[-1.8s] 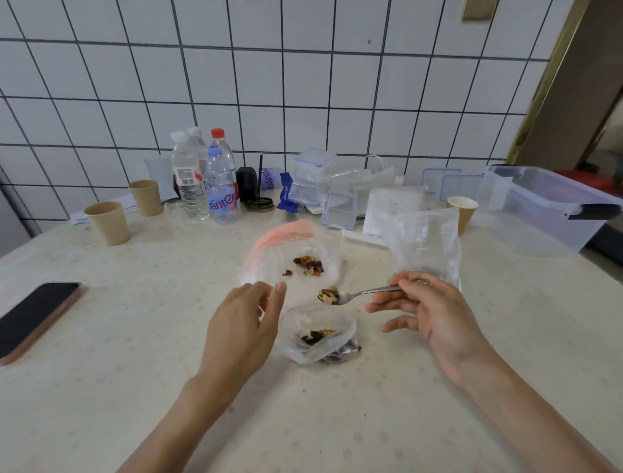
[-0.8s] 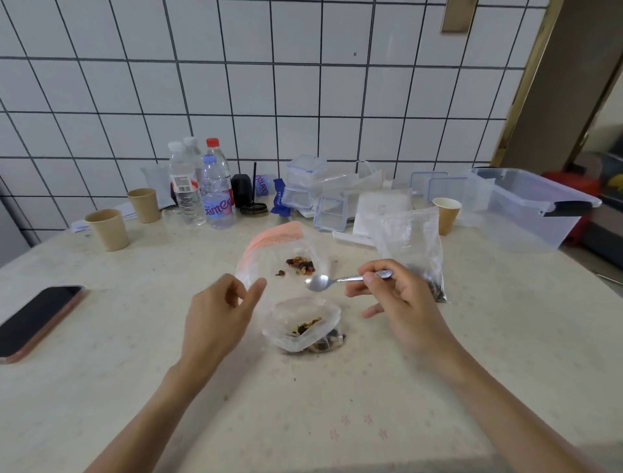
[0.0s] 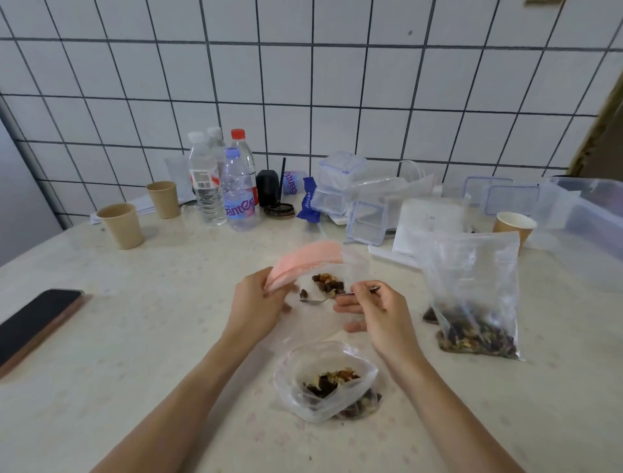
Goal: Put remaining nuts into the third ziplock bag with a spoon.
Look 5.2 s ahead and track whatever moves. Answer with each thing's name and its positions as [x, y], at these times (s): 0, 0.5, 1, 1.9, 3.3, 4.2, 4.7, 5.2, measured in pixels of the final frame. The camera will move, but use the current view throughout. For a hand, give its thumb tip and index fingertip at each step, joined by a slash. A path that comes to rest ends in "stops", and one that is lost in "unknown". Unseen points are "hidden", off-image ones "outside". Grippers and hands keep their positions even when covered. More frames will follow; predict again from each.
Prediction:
metal spoon: [339, 295] [347, 297] [349, 293] [349, 292] [367, 403] [361, 290] [360, 296] [354, 296]
translucent plastic bag with pink edge: [315, 285] [315, 286] [316, 284] [314, 284] [309, 296] [309, 296] [317, 292] [318, 293]
mixed nuts and dried fruit: [328, 284] [323, 288] [324, 289] [322, 288] [324, 298] stops
left hand: [286, 282]/[295, 282] [288, 280]/[293, 287] [288, 274]/[295, 281] [287, 278]/[297, 281] [308, 351]/[304, 367] [305, 275]/[264, 246] [310, 305]/[279, 276] [314, 319]/[293, 302]
right hand: [359, 285]/[350, 292] [359, 289]/[348, 296] [363, 285]/[355, 290] [365, 288]/[357, 286] [394, 406]/[371, 406] [385, 278]/[371, 284] [362, 284]/[361, 288] [365, 286]/[358, 289]

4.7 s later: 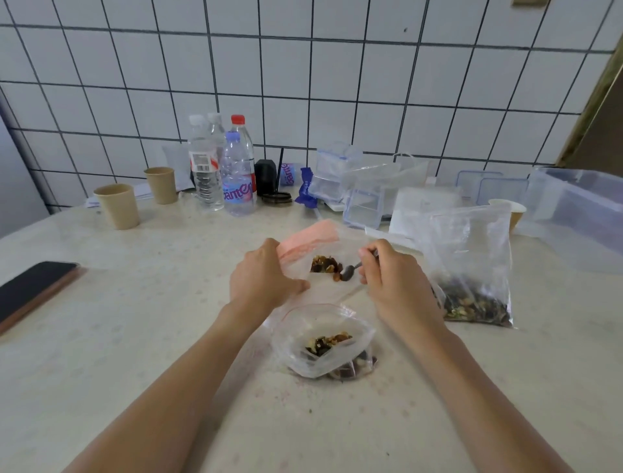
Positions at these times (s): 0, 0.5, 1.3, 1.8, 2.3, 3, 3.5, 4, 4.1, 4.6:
metal spoon: [359, 263] [353, 267] [359, 270] [366, 265] [394, 298] [396, 334] [369, 271] [362, 271] [360, 271] [348, 272]
left hand: [309, 279]/[278, 251] [312, 292]/[291, 277] [288, 244]/[291, 254] [303, 253]/[278, 221] [301, 283]/[279, 324] [304, 305]/[295, 325] [288, 254]/[242, 243] [313, 296]/[270, 252] [315, 298]/[273, 254] [308, 290]/[288, 276]
right hand: [361, 249]/[360, 257] [363, 255]/[356, 260] [381, 263]/[369, 267] [388, 254]/[373, 262] [426, 278]/[406, 293] [423, 323]/[402, 331] [398, 247]/[383, 265] [381, 243]/[372, 264] [378, 246]/[369, 264] [359, 261]/[352, 268]

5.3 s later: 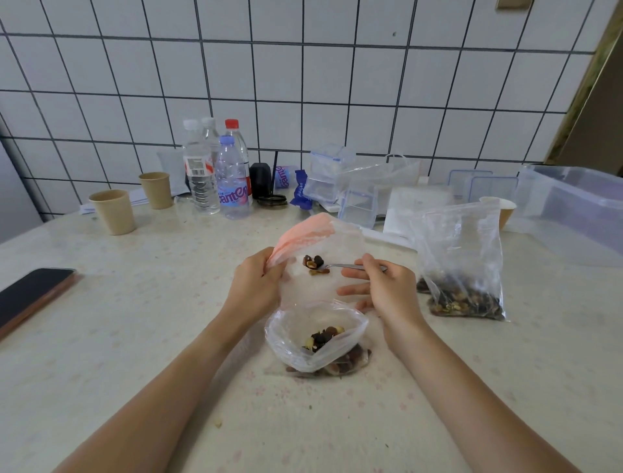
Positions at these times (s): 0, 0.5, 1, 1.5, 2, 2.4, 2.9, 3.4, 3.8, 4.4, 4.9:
metal spoon: [348, 266] [375, 259] [380, 297] [340, 348] [363, 279] [350, 269] [346, 269] [344, 268] [346, 265] [359, 267] [389, 264]
mixed nuts and dried fruit: [314, 264] [325, 263] [323, 297] [319, 270] [319, 270] [319, 270] [316, 266] [318, 267] [316, 261] [322, 264] [339, 262]
left hand: [285, 256]/[288, 273] [296, 262]/[264, 230] [279, 295]/[262, 339] [289, 302]/[278, 334] [266, 276]/[245, 290] [308, 257]/[270, 235] [304, 291]/[286, 268] [293, 254]/[286, 272] [292, 254]/[287, 269] [300, 255]/[279, 237] [292, 267]/[286, 261]
right hand: [366, 256]/[353, 264] [401, 244]/[383, 257] [414, 271]/[393, 293] [362, 341]/[348, 341] [400, 255]/[377, 272] [373, 238]/[361, 262] [358, 261]/[354, 264] [355, 261]/[351, 262] [359, 263]/[354, 260] [373, 262]/[367, 263] [412, 259]/[399, 261]

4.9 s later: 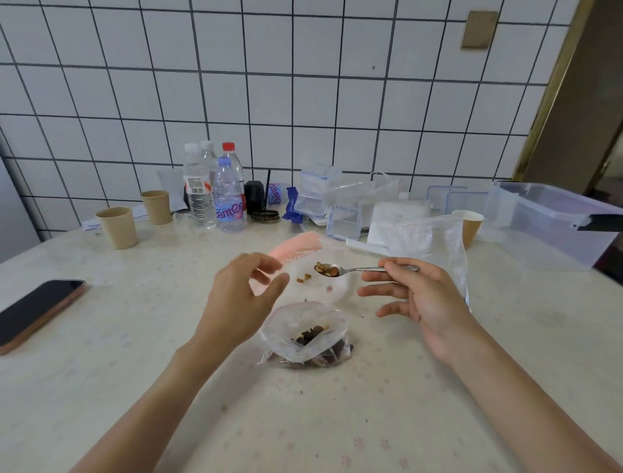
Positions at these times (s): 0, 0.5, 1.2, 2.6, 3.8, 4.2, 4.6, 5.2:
metal spoon: [368, 269] [367, 305] [380, 311] [332, 285] [328, 277] [316, 278] [315, 282] [335, 268]
translucent plastic bag with pink edge: [304, 270] [304, 270] [304, 270] [302, 276] [297, 276] [292, 276] [289, 277] [295, 272]
mixed nuts and dried fruit: [326, 269] [325, 314] [304, 279] [304, 279] [301, 276] [289, 281] [291, 284] [308, 268]
left hand: [285, 273]/[280, 268] [293, 299]/[293, 312] [297, 301]/[294, 315] [295, 303]/[269, 280] [269, 263]/[276, 280] [262, 264]/[265, 283] [261, 267]/[275, 278] [263, 254]/[273, 256]
right hand: [386, 264]/[376, 266] [387, 294]/[379, 300] [398, 304]/[388, 312] [342, 272]/[339, 281] [340, 269]/[336, 270] [325, 272]/[320, 273] [321, 277]/[317, 278] [352, 264]/[346, 266]

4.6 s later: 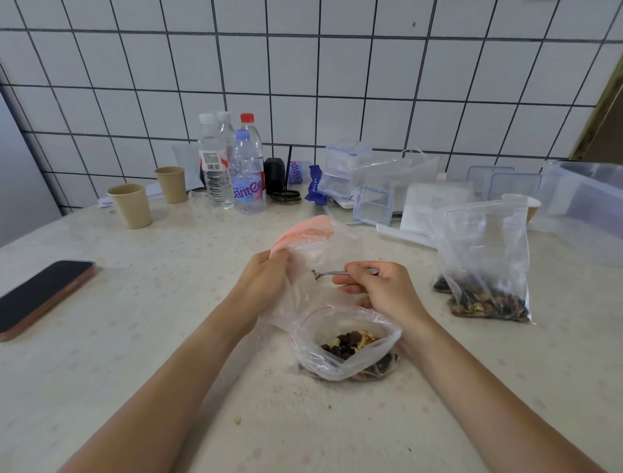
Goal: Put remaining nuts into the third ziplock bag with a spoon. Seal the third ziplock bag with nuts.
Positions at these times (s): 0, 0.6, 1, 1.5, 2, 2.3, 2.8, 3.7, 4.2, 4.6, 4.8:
metal spoon: [343, 273] [367, 258] [405, 252] [417, 265] [427, 258] [415, 299] [392, 347] [368, 290] [378, 300] stops
clear ziplock bag with red seal: [347, 344] [347, 344] [347, 344] [347, 344] [347, 344] [347, 344] [346, 345] [340, 342] [344, 346] [342, 362] [343, 354]
translucent plastic bag with pink edge: [313, 266] [323, 261] [347, 273] [358, 267] [344, 283] stops
mixed nuts and dried fruit: [315, 274] [335, 257] [364, 254] [366, 262] [368, 256] [348, 298] [348, 362] [348, 362] [347, 361] [347, 364] [348, 357]
left hand: [282, 253]/[297, 267] [285, 240]/[296, 242] [312, 257]/[286, 228] [313, 229]/[317, 235] [303, 251]/[278, 232] [308, 286]/[299, 312] [308, 311]/[305, 333] [285, 292]/[298, 320] [309, 332]/[310, 340] [328, 355]/[311, 360] [293, 341]/[288, 348]
right hand: [350, 267]/[345, 268] [388, 255]/[380, 257] [434, 244]/[421, 248] [442, 256]/[427, 260] [457, 245]/[440, 250] [444, 283]/[426, 291] [415, 349]/[396, 344] [393, 284]/[420, 280] [389, 325]/[388, 346] [361, 354]/[378, 363] [386, 344]/[405, 354]

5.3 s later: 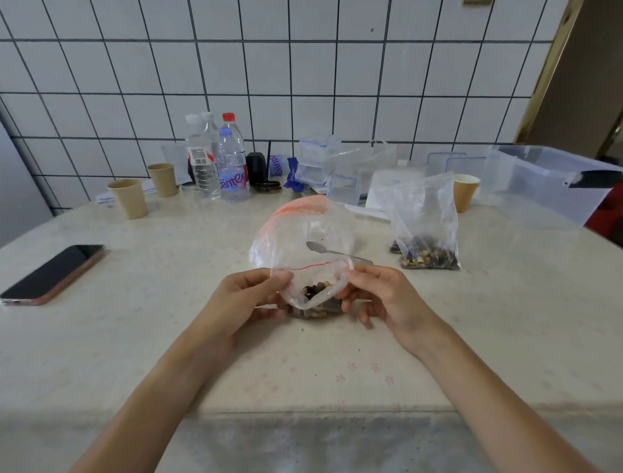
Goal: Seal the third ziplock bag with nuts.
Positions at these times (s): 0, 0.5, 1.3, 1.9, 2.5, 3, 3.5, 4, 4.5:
clear ziplock bag with red seal: [315, 290] [319, 293] [317, 295] [322, 288] [329, 290] [334, 284] [335, 286] [334, 285] [328, 283]
mixed nuts and dried fruit: [316, 300] [318, 306] [319, 312] [323, 309] [332, 318] [335, 317] [337, 321] [336, 319] [331, 323]
left hand: [290, 275]/[294, 284] [286, 273]/[287, 286] [274, 273]/[268, 278] [293, 271]/[292, 275] [298, 258]/[301, 273] [279, 255]/[285, 255] [309, 307]/[315, 277] [311, 266]/[294, 255] [312, 227]/[295, 233]
right hand: [343, 273]/[337, 285] [351, 274]/[352, 281] [352, 279]/[342, 276] [350, 272]/[350, 270] [359, 269]/[351, 274] [367, 250]/[369, 245] [373, 254]/[377, 243] [344, 252]/[348, 243] [339, 260]/[349, 248]

